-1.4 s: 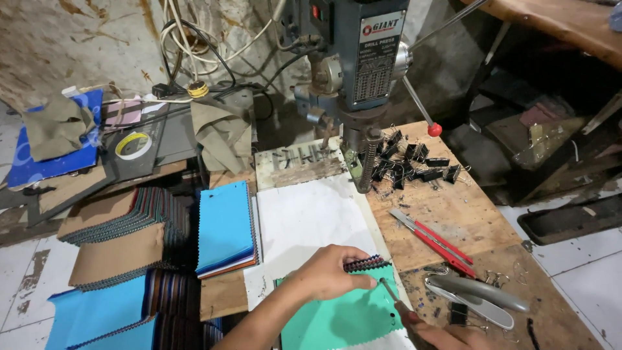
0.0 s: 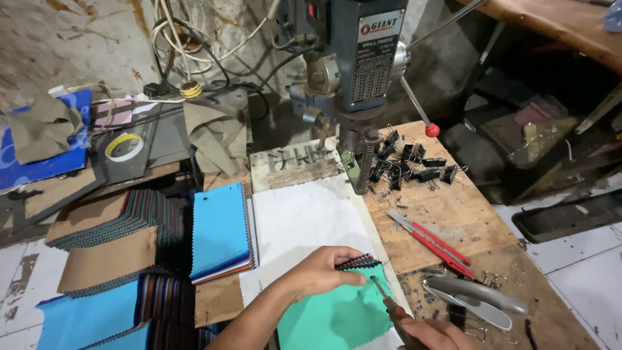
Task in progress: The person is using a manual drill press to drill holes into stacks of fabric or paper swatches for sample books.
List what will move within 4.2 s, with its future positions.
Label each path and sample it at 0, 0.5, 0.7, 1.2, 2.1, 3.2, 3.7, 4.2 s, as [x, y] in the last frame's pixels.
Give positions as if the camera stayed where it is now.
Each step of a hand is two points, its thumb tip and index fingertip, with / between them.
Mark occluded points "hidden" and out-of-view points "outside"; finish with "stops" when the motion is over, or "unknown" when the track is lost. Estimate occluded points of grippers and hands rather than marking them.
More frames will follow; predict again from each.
green-topped fabric swatch stack with binder clip: [336, 311] [338, 305] [338, 302] [337, 294] [331, 284] [316, 200] [316, 195] [316, 195]
screwdriver with dark handle: [392, 307] [397, 300] [393, 293] [432, 275] [485, 249] stops
left hand: [365, 280]/[363, 257] [364, 268]/[355, 242] [359, 263]/[351, 239] [349, 248]/[347, 231] [331, 338]/[336, 290] [287, 237]/[288, 223] [281, 227]/[287, 214] [284, 228]/[288, 212]
right hand: outside/[402, 320] [409, 332]/[406, 305] [401, 318]/[406, 292] [461, 312]/[457, 277] unknown

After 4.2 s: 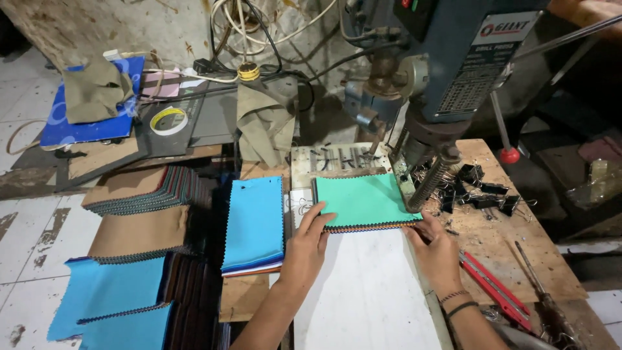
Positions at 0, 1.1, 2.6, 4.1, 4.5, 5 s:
drill press feed lever with red knob: [502, 133] [502, 133] [486, 129] [497, 133] [491, 131] [481, 128]
left hand: [326, 232]/[333, 217] [394, 229]/[385, 183] [380, 229]/[384, 190] [384, 229]/[386, 188] stops
right hand: [405, 231]/[422, 213] [407, 230]/[418, 216] [579, 128]/[586, 119] [479, 142]/[488, 148] [471, 134]/[483, 141] [473, 125]/[477, 112]

